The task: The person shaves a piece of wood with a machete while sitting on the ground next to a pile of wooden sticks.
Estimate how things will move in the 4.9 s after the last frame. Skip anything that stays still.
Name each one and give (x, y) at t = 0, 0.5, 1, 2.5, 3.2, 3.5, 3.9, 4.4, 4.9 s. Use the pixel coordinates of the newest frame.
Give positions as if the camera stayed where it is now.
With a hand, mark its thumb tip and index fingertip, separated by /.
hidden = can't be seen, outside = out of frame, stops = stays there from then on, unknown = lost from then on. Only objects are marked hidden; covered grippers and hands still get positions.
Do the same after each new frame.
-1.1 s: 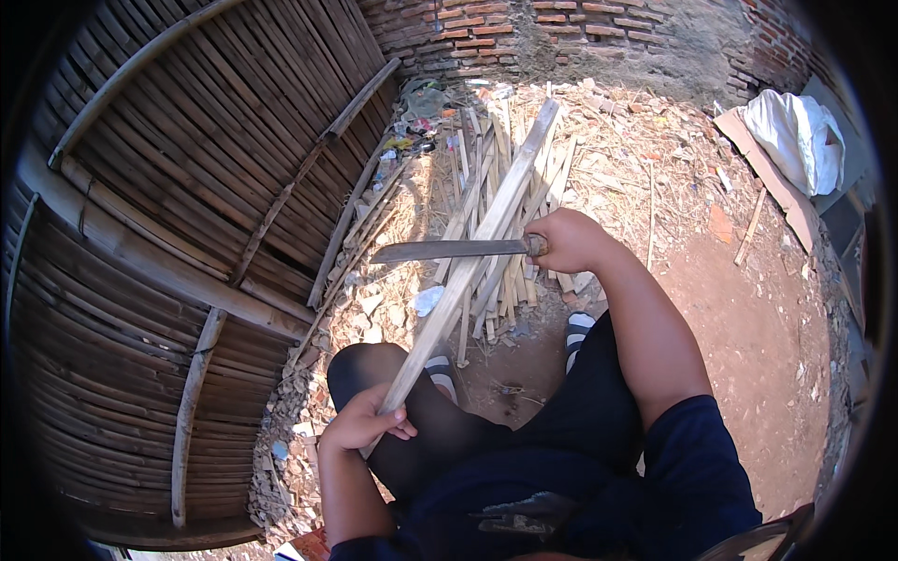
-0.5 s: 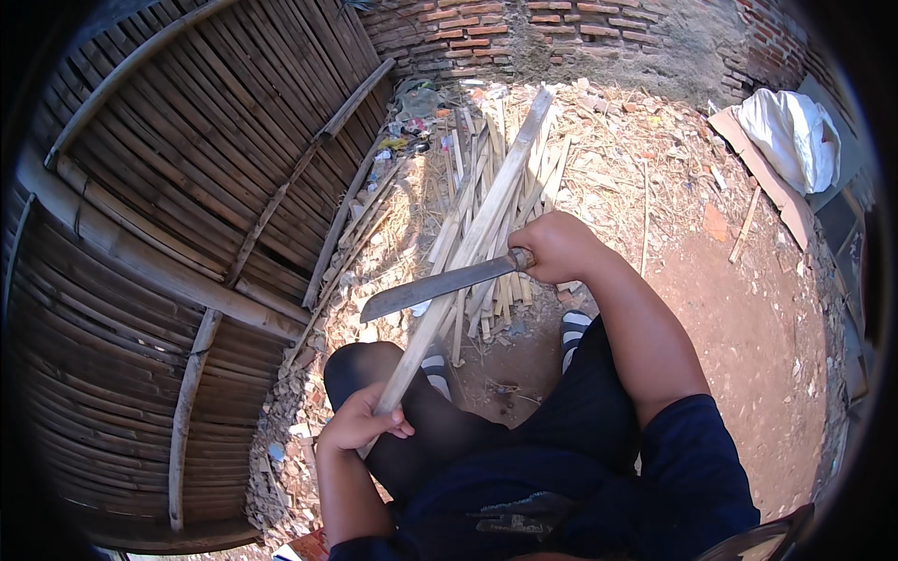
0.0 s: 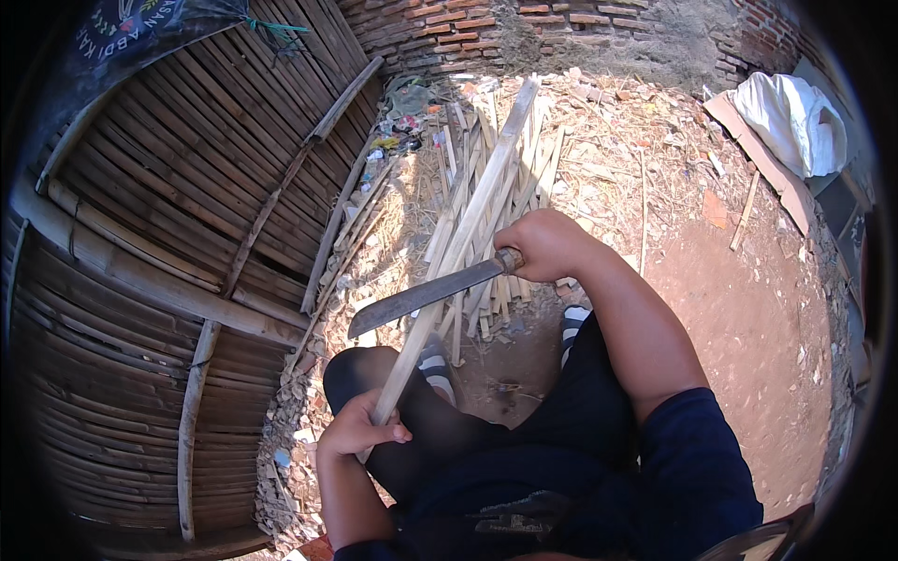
machete: (438, 289) (427, 272) (426, 281) (430, 180) (417, 226) (413, 212) (411, 324) (416, 266) (441, 171)
long pale wooden slat: (455, 257) (429, 245) (443, 259) (430, 210) (434, 211) (424, 230) (440, 223) stops
left hand: (403, 433)/(397, 411) (388, 449)/(381, 442) (391, 467)/(382, 459) (399, 398)/(406, 379) (395, 404)/(403, 385) (393, 403)/(403, 382) (399, 404)/(412, 381) (398, 406)/(414, 380) (392, 408)/(409, 383)
right hand: (514, 266)/(512, 248) (515, 252)/(514, 231) (508, 266)/(513, 244) (511, 223)/(512, 201) (500, 256)/(507, 231) (500, 231)/(503, 217) (494, 280)/(497, 263) (505, 260)/(509, 243) (506, 221)/(516, 204)

